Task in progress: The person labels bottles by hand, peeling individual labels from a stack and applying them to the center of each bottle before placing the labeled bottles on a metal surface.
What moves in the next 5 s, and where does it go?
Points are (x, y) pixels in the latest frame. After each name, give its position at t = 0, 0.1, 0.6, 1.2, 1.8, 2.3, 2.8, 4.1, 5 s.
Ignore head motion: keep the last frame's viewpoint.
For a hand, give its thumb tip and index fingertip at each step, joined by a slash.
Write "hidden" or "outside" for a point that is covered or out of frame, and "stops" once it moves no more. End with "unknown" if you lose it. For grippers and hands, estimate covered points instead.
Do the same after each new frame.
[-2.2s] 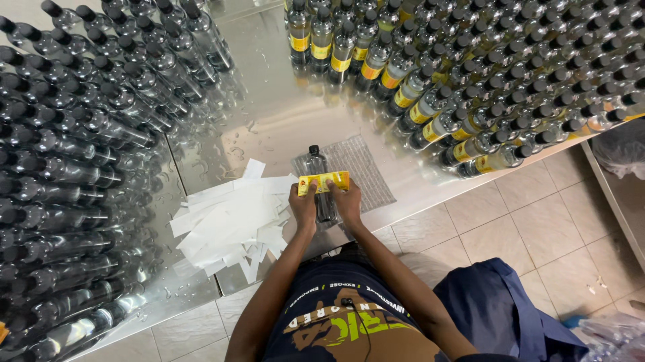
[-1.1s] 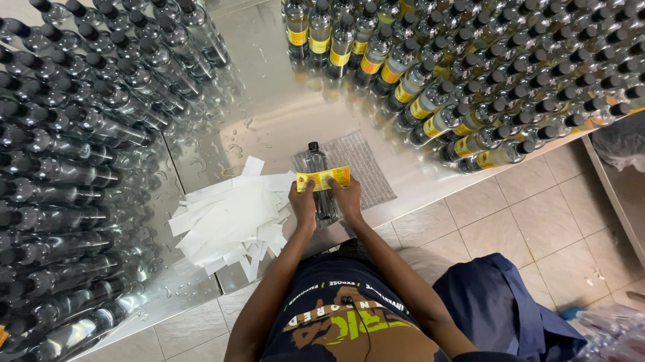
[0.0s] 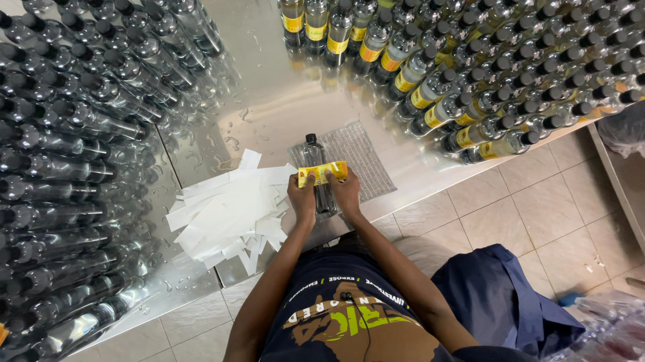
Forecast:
clear bottle with black cap: (319, 176) (319, 176) (319, 176) (319, 176) (319, 176) (320, 174) (309, 171) (313, 173) (304, 149)
yellow bottle label: (322, 173) (322, 173) (321, 173) (320, 174) (327, 173) (323, 172) (313, 175) (331, 197) (316, 151)
left hand: (314, 173)/(309, 178) (313, 173)/(309, 178) (313, 172)/(308, 178) (323, 173)/(306, 175) (309, 183)/(297, 173) (323, 174)/(298, 175) (257, 175)/(281, 164) (306, 133)/(306, 113) (260, 111)/(258, 110)
right hand: (322, 173)/(333, 172) (322, 173)/(333, 172) (321, 175)/(331, 175) (318, 177)/(330, 176) (328, 177)/(333, 178) (322, 192)/(359, 174) (329, 217)/(359, 175) (327, 153)/(317, 103) (326, 164)/(330, 124)

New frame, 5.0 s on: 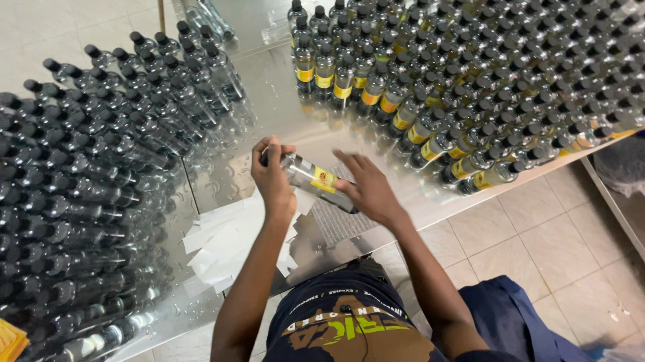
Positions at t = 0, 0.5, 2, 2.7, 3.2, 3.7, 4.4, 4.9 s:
clear bottle with black cap: (312, 180) (309, 186) (288, 197) stops
yellow bottle label: (324, 180) (321, 179) (302, 200) (300, 202) (299, 204) (298, 206) (298, 212) (301, 211)
left hand: (277, 147)/(275, 146) (262, 148)/(281, 143) (242, 181)/(235, 155) (245, 182)/(241, 154) (244, 183)/(242, 154) (246, 186)/(238, 158) (242, 194)/(238, 160) (243, 192)/(239, 159)
right hand: (332, 191)/(336, 158) (338, 216)/(324, 215) (308, 248)/(305, 221) (305, 253)/(305, 218) (299, 252)/(308, 214) (296, 250)/(309, 208) (302, 246)/(320, 207) (306, 243)/(325, 206)

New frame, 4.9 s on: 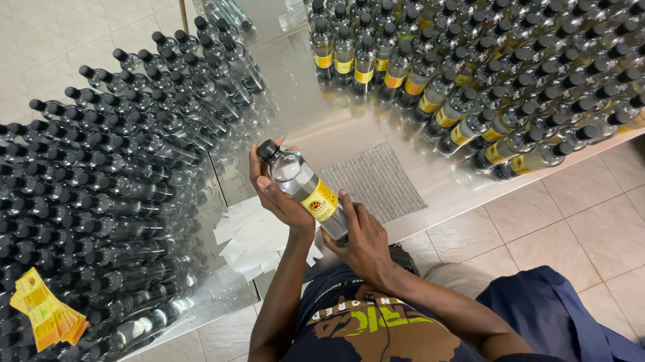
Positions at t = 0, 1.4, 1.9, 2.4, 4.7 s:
clear bottle with black cap: (305, 191) (437, 170) (472, 164) (481, 157) hidden
yellow bottle label: (319, 203) hidden hidden (470, 160) hidden
left hand: (260, 188)/(255, 154) (442, 184)/(429, 158) (463, 181)/(460, 162) (397, 224)/(396, 213) (254, 222)/(247, 213)
right hand: (327, 235)/(344, 197) (434, 184)/(440, 168) (451, 181)/(471, 180) (468, 178)/(474, 177) (221, 41)/(214, 25)

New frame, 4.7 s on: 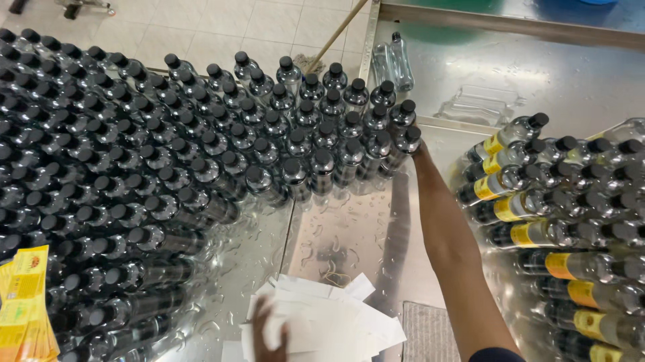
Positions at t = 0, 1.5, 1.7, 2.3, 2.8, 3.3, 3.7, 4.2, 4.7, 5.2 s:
bunch of unlabeled black-capped bottles: (343, 136) (346, 162) (350, 165) (336, 170) (322, 190) (323, 209) (321, 204) (321, 204) hidden hidden
left hand: (302, 318)/(301, 301) (409, 235)/(423, 226) (412, 239)/(425, 231) (397, 240)/(412, 235) (398, 263)/(390, 254) (383, 286)/(380, 253) outside/(320, 344) outside/(323, 322) outside/(348, 345) outside
right hand: (397, 112)/(399, 90) (347, 87)/(318, 88) (339, 102)/(313, 101) (409, 159)/(382, 148) (313, 116)/(297, 102) (317, 152)/(306, 134) (426, 246)/(413, 249) outside outside outside

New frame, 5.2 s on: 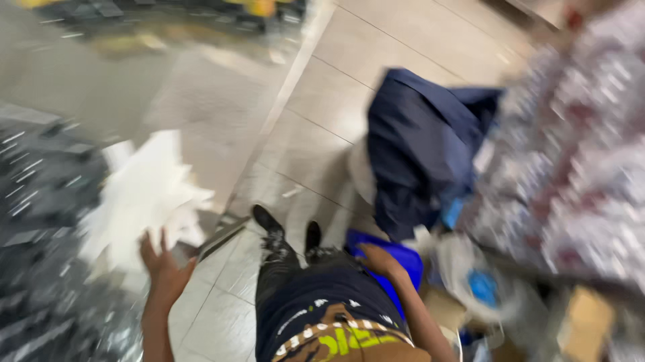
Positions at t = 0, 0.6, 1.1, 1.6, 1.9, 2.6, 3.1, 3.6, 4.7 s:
left hand: (202, 257)/(168, 224) (207, 246)/(172, 215) (251, 235)/(259, 204) (247, 227)/(260, 206) (245, 228)/(257, 208) (247, 226)/(257, 211) (246, 223)/(256, 208) (238, 221)/(259, 206) (237, 216)/(259, 204)
right hand: (352, 263)/(353, 245) (298, 215)/(299, 196) outside/(359, 354) (335, 361)/(345, 354) (322, 356)/(333, 346) outside outside (283, 347)/(287, 335) (314, 340)/(320, 330)

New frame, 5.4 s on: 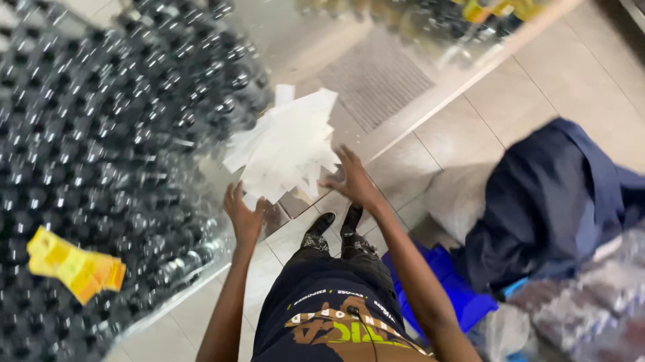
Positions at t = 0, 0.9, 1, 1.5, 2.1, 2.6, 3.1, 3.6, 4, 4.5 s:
bunch of white label backing papers: (284, 144) (289, 145) (291, 146) (294, 148) (299, 144) (296, 132) (302, 146) (322, 155) (307, 152) (288, 141)
left hand: (267, 203)/(245, 184) (287, 161)/(270, 136) (284, 158)/(269, 136) (280, 154)/(272, 133) (315, 178)/(293, 140) (298, 162)/(294, 141) (300, 165)/(292, 143) (330, 172)/(309, 134) (307, 152)/(300, 140) (291, 143)/(291, 136)
right hand: (322, 192)/(336, 155) (286, 166)/(260, 127) (285, 163)/(260, 131) (285, 142)/(271, 138) (311, 154)/(288, 143) (310, 160)/(280, 137) (300, 149)/(282, 142) (316, 143)/(308, 137) (306, 149)/(301, 141) (277, 143)/(278, 120)

